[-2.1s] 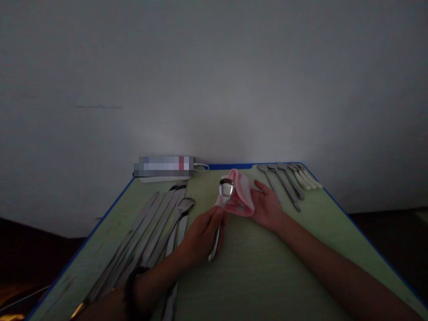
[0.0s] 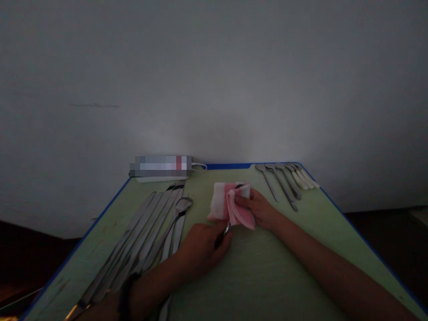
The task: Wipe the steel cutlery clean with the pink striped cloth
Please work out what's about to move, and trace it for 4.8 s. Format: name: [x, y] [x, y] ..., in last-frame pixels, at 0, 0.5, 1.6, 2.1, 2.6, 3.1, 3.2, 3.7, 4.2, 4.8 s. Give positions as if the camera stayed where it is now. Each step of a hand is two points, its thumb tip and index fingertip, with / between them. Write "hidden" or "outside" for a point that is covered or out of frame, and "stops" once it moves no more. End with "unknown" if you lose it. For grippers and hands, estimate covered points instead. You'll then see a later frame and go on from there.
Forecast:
pink and white striped cloth: [231, 204] [232, 203] [236, 198] [236, 196] [236, 195] [234, 200] [234, 199] [236, 194] stops
steel spoon: [230, 220] [231, 219] [233, 214] [236, 212] [237, 210] [232, 209] [232, 209] [237, 209] [235, 209] [233, 208]
right hand: [235, 199]/[233, 194] [237, 194]/[236, 193] [244, 186]/[242, 201] [243, 185]/[239, 187] [244, 183]/[239, 186] [238, 194]/[238, 190] [240, 190]/[238, 188] [244, 181]/[237, 184] [244, 182]/[239, 185] [241, 191]/[242, 181]

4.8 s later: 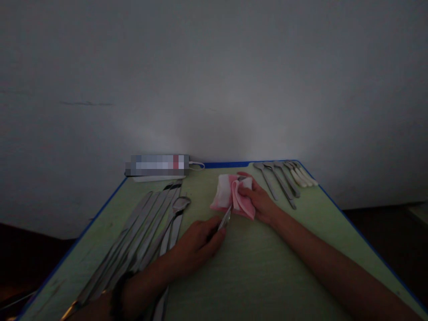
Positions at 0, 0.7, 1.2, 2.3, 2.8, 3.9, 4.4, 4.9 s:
pink and white striped cloth: [233, 194] [235, 193] [234, 194] [231, 199] [234, 194] [236, 192] [228, 204] [236, 199]
left hand: [226, 231]/[220, 244] [222, 222]/[218, 237] [226, 232]/[222, 241] [228, 236]/[223, 246] [229, 236]/[222, 247] [230, 241]/[219, 255] [228, 229]/[221, 251] [226, 240]/[214, 259]
right hand: [239, 190]/[239, 179] [250, 181]/[242, 178] [239, 186]/[238, 187] [244, 185]/[235, 199] [244, 184]/[237, 193] [246, 179]/[237, 183] [236, 190]/[230, 199] [240, 187]/[237, 188]

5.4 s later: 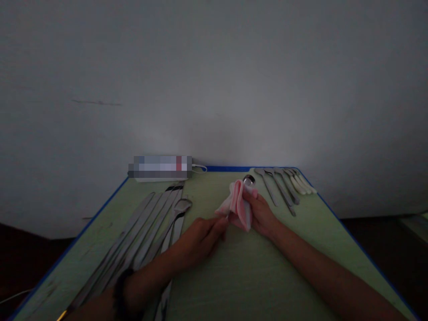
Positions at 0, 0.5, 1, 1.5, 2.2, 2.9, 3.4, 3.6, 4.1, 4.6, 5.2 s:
pink and white striped cloth: [237, 203] [238, 237] [269, 216] [247, 235] [250, 232] [250, 232] [250, 232] [250, 232] [250, 232] [234, 232] [239, 217]
steel spoon: [235, 204] [239, 227] [219, 194] [225, 204] [263, 192] [258, 193] [259, 191] [259, 191] [259, 187] stops
steel spoon: [167, 233] [167, 233] [167, 233] [167, 233] [167, 233] [167, 233] [167, 233] [167, 233] [167, 233] [167, 239] [194, 225]
left hand: [225, 223]/[220, 245] [220, 213]/[221, 226] [198, 198]/[198, 215] [205, 200]/[205, 213] [231, 239]/[242, 230] [230, 239]/[241, 229] [230, 239]/[241, 230] [229, 240]/[240, 230] [226, 238]/[236, 222] [176, 221]/[169, 220] [199, 218]/[201, 222]
right hand: [242, 192]/[238, 195] [229, 232]/[233, 232] [257, 210]/[263, 218] [243, 201]/[229, 213] [264, 199]/[256, 182] [259, 197]/[266, 199] [260, 196]/[266, 201] [259, 196]/[265, 201] [247, 196]/[252, 199] [227, 217]/[232, 212] [232, 203]/[230, 206]

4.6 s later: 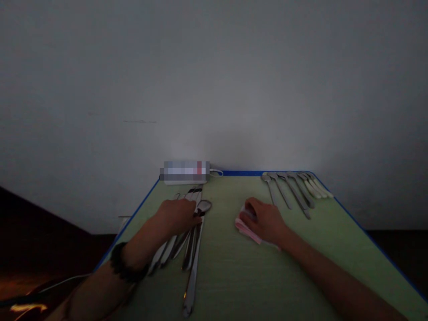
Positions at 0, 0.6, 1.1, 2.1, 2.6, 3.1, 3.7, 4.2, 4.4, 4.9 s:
pink and white striped cloth: [249, 229] [254, 215] [241, 214] [242, 194] [247, 196] [243, 195] [239, 193] [243, 192] stops
steel spoon: [193, 231] [216, 220] [218, 211] [226, 209] [231, 211] [230, 210] [238, 209] [240, 208] [233, 203] [236, 205]
left hand: [200, 217]/[193, 216] [219, 214]/[220, 218] [225, 202]/[224, 213] [229, 205]/[233, 213] [233, 209]/[235, 218] [234, 211]/[236, 221] [239, 221]/[239, 230] [238, 219]/[236, 231] [233, 210]/[233, 223] [237, 218]/[235, 229]
right hand: [243, 215]/[248, 211] [247, 202]/[246, 206] [253, 195]/[251, 195] [262, 185]/[244, 187] [255, 191]/[243, 190] unknown

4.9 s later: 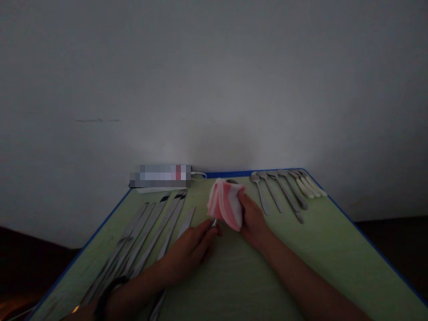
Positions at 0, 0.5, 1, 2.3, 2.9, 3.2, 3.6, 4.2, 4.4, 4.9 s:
pink and white striped cloth: [226, 202] [231, 204] [225, 210] stops
steel spoon: [217, 215] [220, 214] [223, 223] [224, 228] [223, 227] [222, 228] [224, 224] stops
left hand: [218, 232]/[217, 244] [218, 230]/[221, 239] [221, 241]/[224, 246] [222, 250]/[218, 255] [222, 250]/[221, 253] [223, 250]/[218, 259] [223, 250]/[218, 256] [223, 253]/[218, 258] [223, 253]/[218, 258] [222, 250]/[220, 255]
right hand: [240, 190]/[232, 194] [236, 194]/[228, 194] [231, 198]/[226, 199] [232, 195]/[225, 198] [231, 201]/[226, 199] [225, 204]/[223, 202] [233, 193]/[224, 203] [228, 198]/[222, 202] [227, 200]/[221, 204] [231, 195]/[223, 200]

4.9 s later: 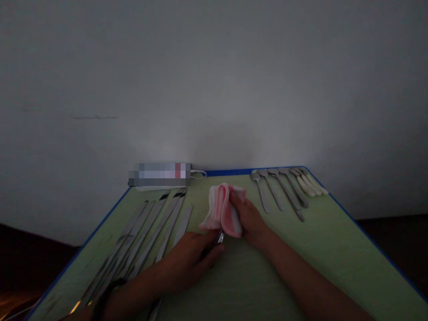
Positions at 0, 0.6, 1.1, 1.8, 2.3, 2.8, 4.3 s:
pink and white striped cloth: [223, 210] [230, 201] [226, 205] [226, 206] [225, 210] [224, 212] [231, 202]
left hand: [223, 249]/[220, 253] [223, 258]/[217, 257] [224, 258]/[219, 259] [225, 261]/[217, 264] [222, 267]/[214, 269] [223, 268]/[213, 270] [216, 260]/[209, 265]
right hand: [231, 193]/[223, 199] [242, 187]/[230, 192] [234, 193]/[228, 196] [234, 196]/[230, 199] [237, 189]/[227, 199] [231, 194]/[225, 199] [246, 186]/[232, 190]

